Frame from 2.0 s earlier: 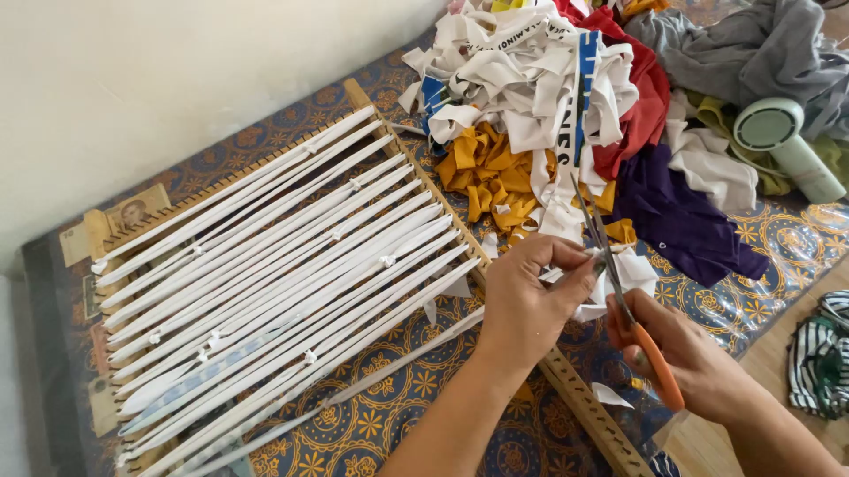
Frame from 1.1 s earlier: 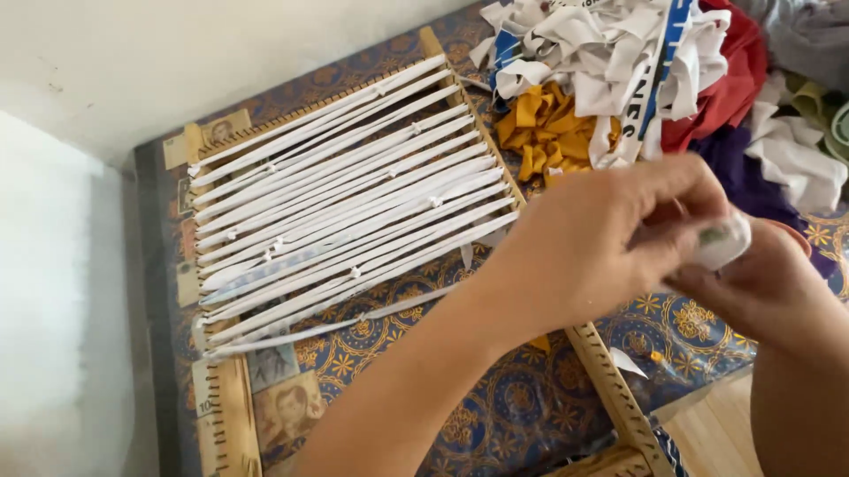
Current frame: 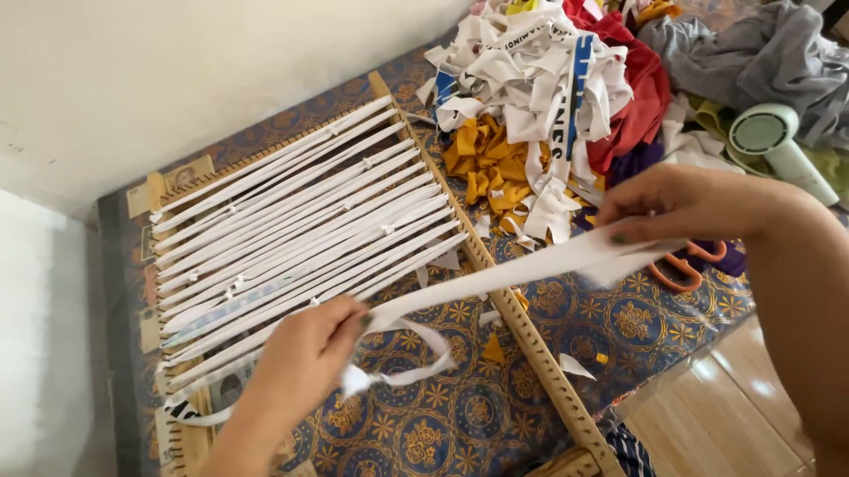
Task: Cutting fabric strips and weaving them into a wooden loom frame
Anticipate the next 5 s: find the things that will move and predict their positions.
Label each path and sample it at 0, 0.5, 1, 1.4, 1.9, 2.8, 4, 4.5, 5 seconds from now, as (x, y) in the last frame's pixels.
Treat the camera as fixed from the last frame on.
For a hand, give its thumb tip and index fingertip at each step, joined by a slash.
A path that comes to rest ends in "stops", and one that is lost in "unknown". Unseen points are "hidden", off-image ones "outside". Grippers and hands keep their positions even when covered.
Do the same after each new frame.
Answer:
orange-handled scissors: (670, 262) (670, 262) (640, 224) (660, 247) (609, 216) (601, 207) (560, 304) (574, 307) (573, 305)
long knotted white fabric strip: (431, 297) (346, 363) (368, 348) (354, 341) (355, 334) (359, 330) (350, 338) stops
left hand: (367, 320)/(375, 327) (491, 332)/(471, 250) (556, 259)/(569, 264) (535, 244)/(555, 186) (539, 261)/(558, 191) (542, 237)/(541, 227) (494, 213)/(493, 211) (513, 233)/(505, 205) (518, 240)/(509, 198)
right hand: (625, 236)/(609, 242) (541, 292)/(536, 291) (675, 263)/(701, 240) (687, 294)/(717, 282) (606, 273)/(598, 245) (594, 268)/(589, 236) (557, 346)/(570, 341) (577, 341)/(576, 340) (580, 340)/(572, 339)

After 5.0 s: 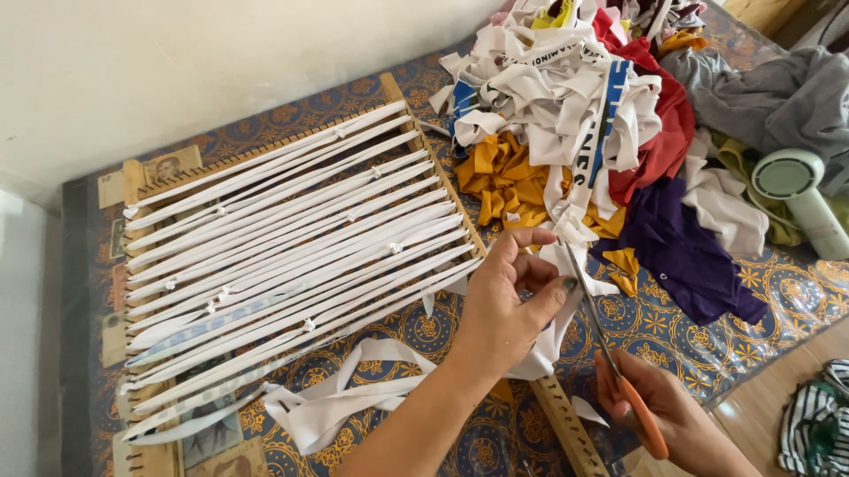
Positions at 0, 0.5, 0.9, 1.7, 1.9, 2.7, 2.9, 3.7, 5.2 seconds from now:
orange-handled scissors: (614, 368) (620, 372) (620, 376) (624, 372) (623, 377) (616, 355) (618, 356) (634, 298) (628, 305)
long knotted white fabric strip: (358, 396) (358, 398) (356, 399) (356, 399) (354, 398) (355, 399) (356, 398) (358, 400) (323, 400)
left hand: (564, 293)/(556, 242) (564, 280)/(563, 230) (575, 290)/(572, 285) (571, 279)/(590, 237) (567, 291)/(571, 277) (593, 310)/(594, 305) (597, 314)/(598, 308) (569, 275)/(575, 267) (591, 298)/(584, 294)
right hand: (607, 399)/(597, 396) (627, 369)/(603, 375) (634, 419)/(604, 419) (648, 415)/(622, 421) (657, 418)/(603, 396) (636, 410)/(586, 387) (636, 409)/(597, 394) (658, 309)/(671, 297) unknown

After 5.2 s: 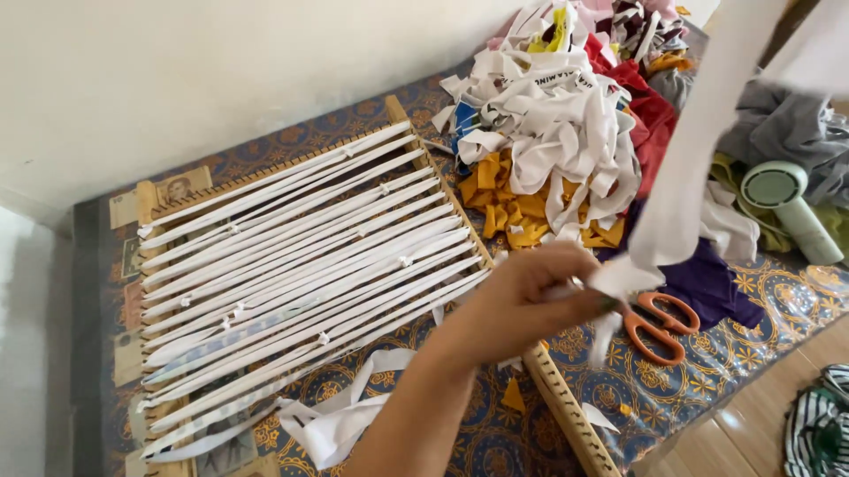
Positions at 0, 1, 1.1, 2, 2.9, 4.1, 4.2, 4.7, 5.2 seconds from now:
orange-handled scissors: (643, 318) (643, 318) (643, 318) hidden (671, 304) (598, 344) (596, 340) (599, 337) (600, 333)
long knotted white fabric strip: (353, 408) (361, 412) (360, 413) (360, 408) (364, 412) stops
plain white fabric strip: (690, 166) (634, 357) (635, 360) (623, 359) (648, 348) (581, 284) stops
left hand: (606, 310)/(599, 306) (612, 303)/(608, 232) (593, 299)/(611, 246) (571, 303)/(587, 244) (567, 277)/(580, 258) (580, 254)/(579, 237) (575, 250)/(570, 235) (571, 243)/(563, 234) (577, 256)/(574, 253)

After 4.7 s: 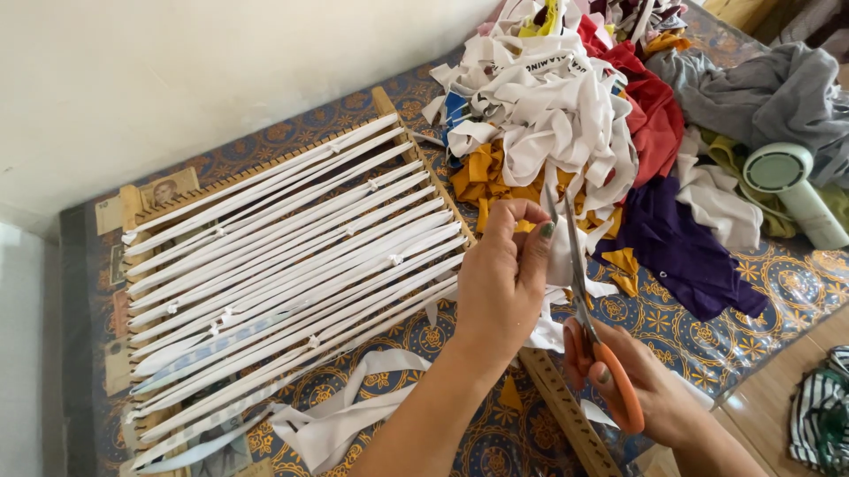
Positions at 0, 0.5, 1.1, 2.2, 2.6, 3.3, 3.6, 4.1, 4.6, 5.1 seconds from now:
orange-handled scissors: (586, 325) (587, 321) (592, 325) (625, 277) (628, 274) (636, 266) stops
plain white fabric strip: (560, 265) (564, 270) (572, 280) (622, 360) (604, 351) (611, 351) (616, 338) (601, 338) (613, 337) (607, 334)
left hand: (551, 230)/(543, 221) (558, 243)/(555, 241) (568, 250)/(567, 247) (564, 246)/(560, 243) (574, 254)/(576, 243) (587, 261)/(584, 253) (600, 287)/(596, 282) (613, 295)/(602, 244) (614, 284)/(608, 281) (610, 277)/(599, 274)
right hand: (592, 366)/(561, 349) (579, 357)/(571, 358) (593, 357)/(567, 353) (632, 308)/(654, 287) (592, 278)/(584, 267) (592, 298)/(599, 289) (643, 291)/(638, 246) (631, 292)/(659, 246) (629, 300)/(642, 275) (624, 302)/(626, 289)

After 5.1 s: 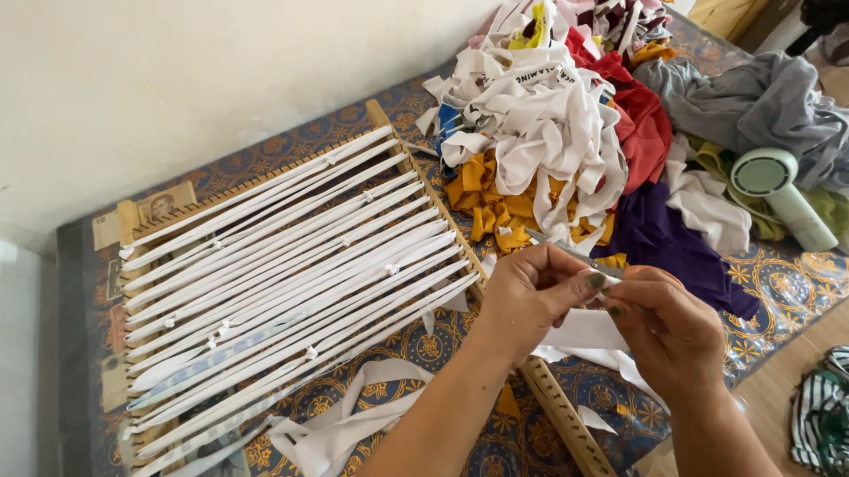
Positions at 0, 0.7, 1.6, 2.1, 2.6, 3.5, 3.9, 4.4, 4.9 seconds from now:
plain white fabric strip: (597, 338) (619, 353) (606, 358) (624, 356) (622, 360) (617, 358) (618, 356) (610, 357) (605, 353)
left hand: (597, 282)/(587, 280) (601, 302)/(600, 293) (593, 269)/(598, 268) (628, 331)/(630, 309) (620, 312)/(610, 300) (611, 299)/(612, 290) (612, 300)/(618, 288) (608, 300)/(612, 297) (592, 277)/(591, 276)
right hand: (613, 307)/(614, 293) (631, 285)/(617, 270) (628, 346)/(621, 338) (651, 313)/(648, 307) (644, 322)/(643, 293) (632, 307)/(632, 296) (642, 301)/(640, 289) (631, 321)/(634, 297) (634, 322)/(638, 319)

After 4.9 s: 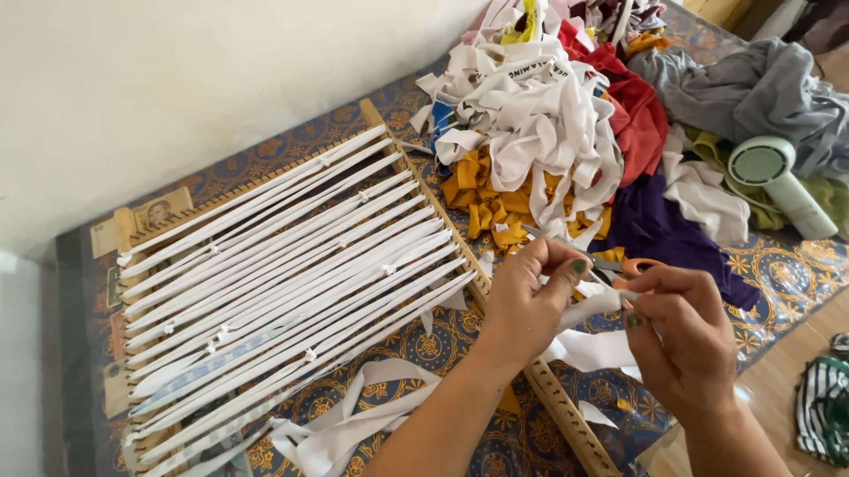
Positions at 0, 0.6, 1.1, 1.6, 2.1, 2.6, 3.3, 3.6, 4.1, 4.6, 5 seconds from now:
plain white fabric strip: (600, 348) (599, 347) (590, 338) (587, 340) (584, 345) (581, 345) (574, 339) (574, 336) (568, 340) (564, 337) (571, 343)
left hand: (585, 273)/(584, 272) (611, 301)/(594, 291) (573, 306)/(602, 297) (590, 298)/(600, 288) (604, 314)/(600, 292) (586, 304)/(592, 290) (575, 296)/(580, 279) (576, 289)/(585, 273) (576, 304)/(582, 289) (586, 304)/(588, 293) (598, 302)/(597, 297)
right hand: (629, 317)/(632, 314) (631, 306)/(631, 297) (629, 315)/(628, 304) (618, 311)/(615, 301) (603, 317)/(604, 297) (602, 314)/(606, 309) (588, 309)/(587, 304) (599, 302)/(593, 294) (591, 321)/(595, 316) (584, 323)/(592, 324) (592, 326)/(600, 343)

